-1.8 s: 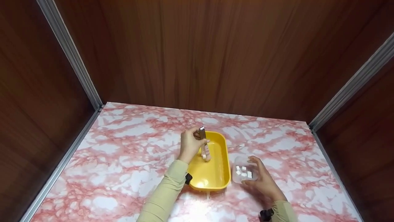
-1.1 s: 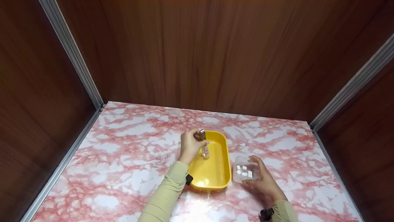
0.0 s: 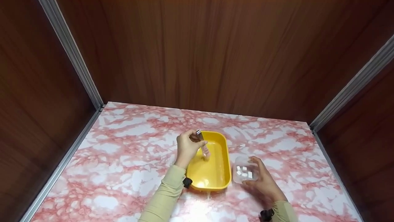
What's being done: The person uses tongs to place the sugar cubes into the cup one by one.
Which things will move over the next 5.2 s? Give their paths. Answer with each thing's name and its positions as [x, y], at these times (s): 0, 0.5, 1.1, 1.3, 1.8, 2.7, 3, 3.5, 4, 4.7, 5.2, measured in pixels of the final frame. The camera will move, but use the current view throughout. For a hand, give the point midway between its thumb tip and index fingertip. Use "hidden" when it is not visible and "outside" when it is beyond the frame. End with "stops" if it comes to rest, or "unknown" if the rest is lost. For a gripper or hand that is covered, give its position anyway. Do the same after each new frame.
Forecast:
metal tongs with pink tips: [203, 144] [201, 144] [204, 146] [207, 148] [215, 152] [229, 156] [230, 156] [233, 155] [235, 157] stops
white sugar cube: [206, 155] [209, 155] [215, 156] [219, 158] [228, 163] [243, 168] [244, 168] [246, 167] [247, 169] [248, 171] hidden
left hand: [207, 137] [204, 137] [205, 140] [207, 141] [215, 145] [228, 148] [230, 149] [233, 149] [236, 150] stops

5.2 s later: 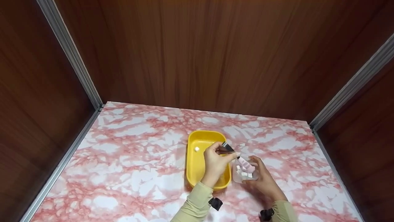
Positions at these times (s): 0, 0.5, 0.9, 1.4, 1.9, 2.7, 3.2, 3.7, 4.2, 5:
metal tongs with pink tips: [238, 157] [229, 152] [217, 146] [205, 141] [199, 135] [196, 134] [196, 137] stops
left hand: [237, 149] [228, 142] [217, 136] [205, 133] [198, 128] [197, 127] [198, 130] stops

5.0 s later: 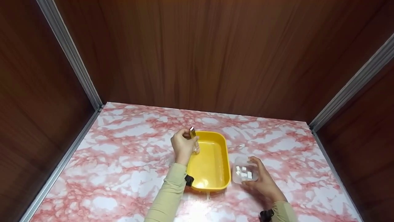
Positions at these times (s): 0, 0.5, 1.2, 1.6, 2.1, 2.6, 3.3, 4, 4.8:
metal tongs with pink tips: [195, 140] [195, 138] [196, 139] [198, 141] [207, 144] [217, 149] [230, 155] [233, 159] [234, 158]
white sugar cube: [196, 150] [201, 149] [207, 149] [211, 151] [222, 154] [231, 159] [243, 167] [245, 172] [249, 172]
left hand: [199, 133] [198, 132] [196, 133] [197, 135] [206, 137] [215, 142] [229, 147] [232, 152] [232, 151]

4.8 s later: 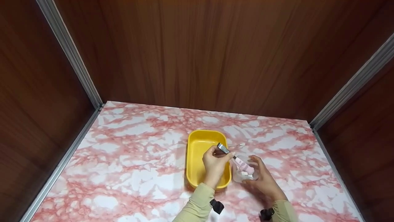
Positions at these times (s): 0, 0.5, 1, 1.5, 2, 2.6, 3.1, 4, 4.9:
metal tongs with pink tips: [235, 157] [233, 157] [226, 157] [205, 158] [174, 161] [156, 173] [158, 172] [163, 175] [163, 170]
left hand: [233, 150] [231, 147] [222, 150] [202, 156] [172, 161] [159, 174] [161, 173] [165, 178] [164, 172]

